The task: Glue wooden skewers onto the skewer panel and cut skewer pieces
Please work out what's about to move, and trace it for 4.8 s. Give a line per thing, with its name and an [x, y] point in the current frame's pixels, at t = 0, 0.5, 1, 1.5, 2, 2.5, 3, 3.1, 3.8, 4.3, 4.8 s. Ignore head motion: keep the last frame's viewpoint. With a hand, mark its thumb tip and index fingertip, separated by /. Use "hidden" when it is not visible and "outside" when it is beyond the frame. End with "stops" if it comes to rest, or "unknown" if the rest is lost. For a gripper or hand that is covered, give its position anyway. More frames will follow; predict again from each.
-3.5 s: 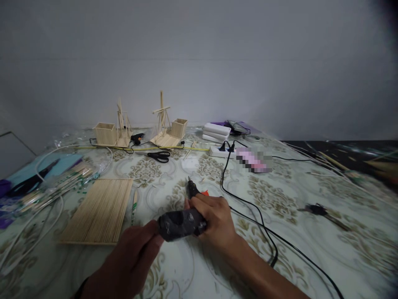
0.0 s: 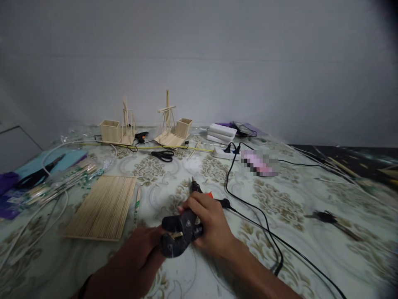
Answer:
black cutting pliers: [181, 232] [186, 221] [185, 228] [191, 228] [183, 233] [198, 224] [180, 235] [181, 235] [180, 237] [181, 235] [178, 223]
wooden skewer: [175, 235] [165, 229] [179, 234] [168, 230] [176, 235] [171, 233] [174, 239] [176, 237] [173, 241] [173, 238] [172, 238]
left hand: [162, 245]/[172, 242] [164, 233]/[165, 246] [164, 244]/[175, 236] [164, 238]/[173, 238] [165, 243]/[177, 242] [167, 237]/[174, 243] [165, 248]/[174, 250] [166, 246]/[172, 249] [164, 247]/[174, 249] [164, 246]/[174, 249] [164, 237]/[169, 245]
right hand: [181, 212]/[184, 217] [191, 204]/[198, 222] [184, 211]/[183, 212] [191, 200]/[200, 224] [182, 209]/[185, 216] [191, 200]/[195, 215] [181, 210]/[187, 223] [184, 210]/[188, 222] [180, 209]/[186, 221] [182, 208]/[186, 220] [188, 217]/[188, 221]

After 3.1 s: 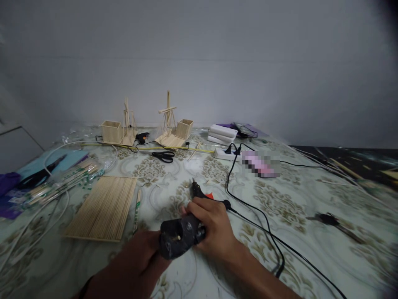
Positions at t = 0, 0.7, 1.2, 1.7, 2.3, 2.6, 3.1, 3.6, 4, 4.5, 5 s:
black cutting pliers: [181, 235] [180, 237] [181, 236] [178, 224] [177, 233] [178, 233] [178, 222] [181, 227] [180, 231] [178, 232] [182, 221]
wooden skewer: [177, 238] [173, 242] [173, 239] [172, 238] [171, 237] [171, 237] [174, 222] [173, 228] [175, 232] [172, 236] [169, 236]
left hand: [166, 246]/[172, 250] [164, 248]/[174, 249] [164, 247]/[174, 250] [164, 238]/[169, 245] [164, 245]/[172, 252] [163, 247]/[172, 247] [167, 237]/[170, 242] [165, 238]/[172, 244] [165, 242]/[171, 251] [165, 244]/[173, 246] [163, 233]/[168, 242]
right hand: [184, 211]/[188, 223] [180, 209]/[186, 222] [182, 208]/[186, 221] [188, 218]/[188, 221] [181, 215]/[182, 220] [181, 211]/[182, 218] [186, 215]/[186, 221] [186, 210]/[184, 214] [182, 208]/[188, 222] [182, 214]/[181, 215] [185, 209]/[189, 221]

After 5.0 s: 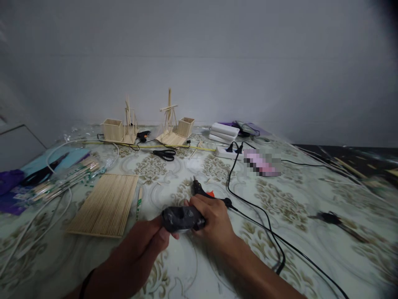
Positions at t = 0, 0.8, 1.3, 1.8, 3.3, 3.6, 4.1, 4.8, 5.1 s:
black cutting pliers: [183, 218] [184, 222] [177, 231] [192, 221] [181, 231] [180, 230] [186, 221] [177, 222] [187, 201]
wooden skewer: [170, 233] [165, 233] [173, 234] [171, 226] [174, 234] [174, 232] [168, 225] [171, 224] [163, 212]
left hand: [164, 230]/[169, 239] [166, 237]/[174, 244] [164, 245]/[173, 247] [167, 232]/[174, 239] [161, 241]/[175, 238] [165, 238]/[174, 245] [166, 231]/[171, 237] [167, 236]/[170, 242] [166, 213]/[170, 232]
right hand: [186, 206]/[190, 218] [186, 207]/[192, 222] [180, 213]/[185, 222] [189, 201]/[195, 216] [181, 206]/[183, 213] [181, 205]/[185, 214] [187, 202]/[184, 204] [183, 206]/[186, 209] [194, 202]/[198, 204]

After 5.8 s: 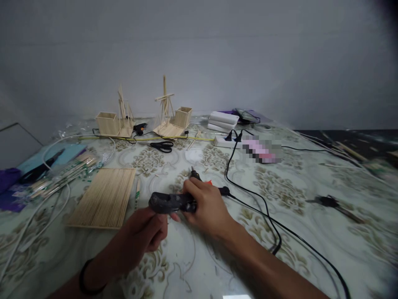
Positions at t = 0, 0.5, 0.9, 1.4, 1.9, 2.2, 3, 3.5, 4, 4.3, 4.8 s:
black cutting pliers: [172, 203] [179, 197] [174, 205] [173, 201] [175, 203] [176, 202] [176, 213] [175, 213] [195, 175] [190, 177] [185, 179]
wooden skewer: [153, 210] [148, 215] [156, 211] [165, 206] [170, 204] [169, 205] [168, 217] [171, 216] [175, 198] [171, 196] [166, 198]
left hand: [167, 211]/[169, 231] [167, 211]/[150, 236] unknown
right hand: [186, 205]/[184, 199] [187, 201]/[185, 193] [187, 207]/[179, 196] [184, 204]/[173, 186] [185, 201]/[184, 198] [182, 195]/[184, 195] [182, 199]/[181, 199] [180, 198]/[185, 205] [186, 187]/[195, 196] [182, 190]/[191, 198] [181, 195]/[190, 201]

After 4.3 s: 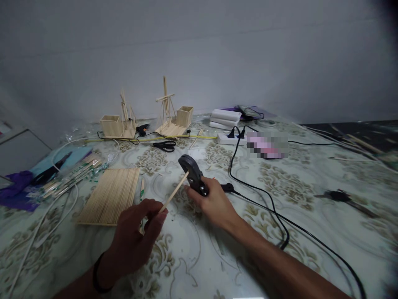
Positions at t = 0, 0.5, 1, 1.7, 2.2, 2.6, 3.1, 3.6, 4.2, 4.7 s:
black cutting pliers: [193, 174] [188, 176] [194, 173] [197, 180] [184, 194] [179, 195] [172, 203] stops
wooden skewer: [174, 193] [169, 194] [166, 184] [168, 196] [182, 190] [172, 192] [163, 210] stops
left hand: [158, 209]/[164, 216] [154, 208]/[160, 215] [145, 200]/[146, 216] [150, 209]/[155, 224] [155, 212]/[161, 226] [160, 212]/[161, 195] [153, 230]/[170, 183] [161, 212]/[170, 188] [165, 215]/[170, 190] [167, 215]/[172, 192]
right hand: [186, 187]/[195, 195] [184, 192]/[194, 198] [189, 185]/[197, 192] [196, 189]/[192, 177] [188, 200]/[186, 194] [182, 205]/[189, 207] [174, 217]/[175, 221] [171, 216]/[169, 219] [172, 219]/[171, 224] [171, 219]/[171, 224]

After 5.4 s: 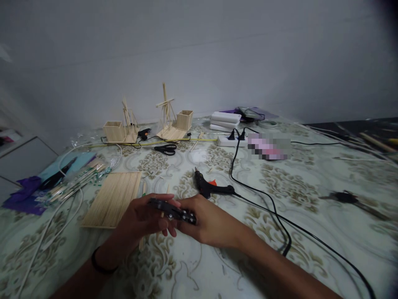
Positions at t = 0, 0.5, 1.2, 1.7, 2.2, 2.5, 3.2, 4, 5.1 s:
black cutting pliers: [172, 210] [172, 216] [176, 201] [184, 185] [182, 187] [181, 188] [180, 190] [180, 191] [176, 198]
wooden skewer: [162, 214] [164, 212] [165, 209] [173, 189] [170, 193] [170, 193] [168, 195] [167, 197] [167, 202]
left hand: [169, 224]/[173, 197] [171, 231]/[176, 204] [154, 194]/[166, 185] [169, 208]/[165, 190] [170, 210]/[166, 198] [170, 211]/[165, 199] [172, 212]/[167, 201] [170, 208]/[170, 192] [152, 197]/[164, 184]
right hand: [174, 225]/[172, 230] [177, 230]/[174, 233] [176, 217]/[181, 223] [176, 199]/[186, 210] [176, 202]/[182, 212] [175, 203]/[183, 213] [175, 204]/[182, 213] [174, 205]/[178, 212] [176, 209]/[183, 214]

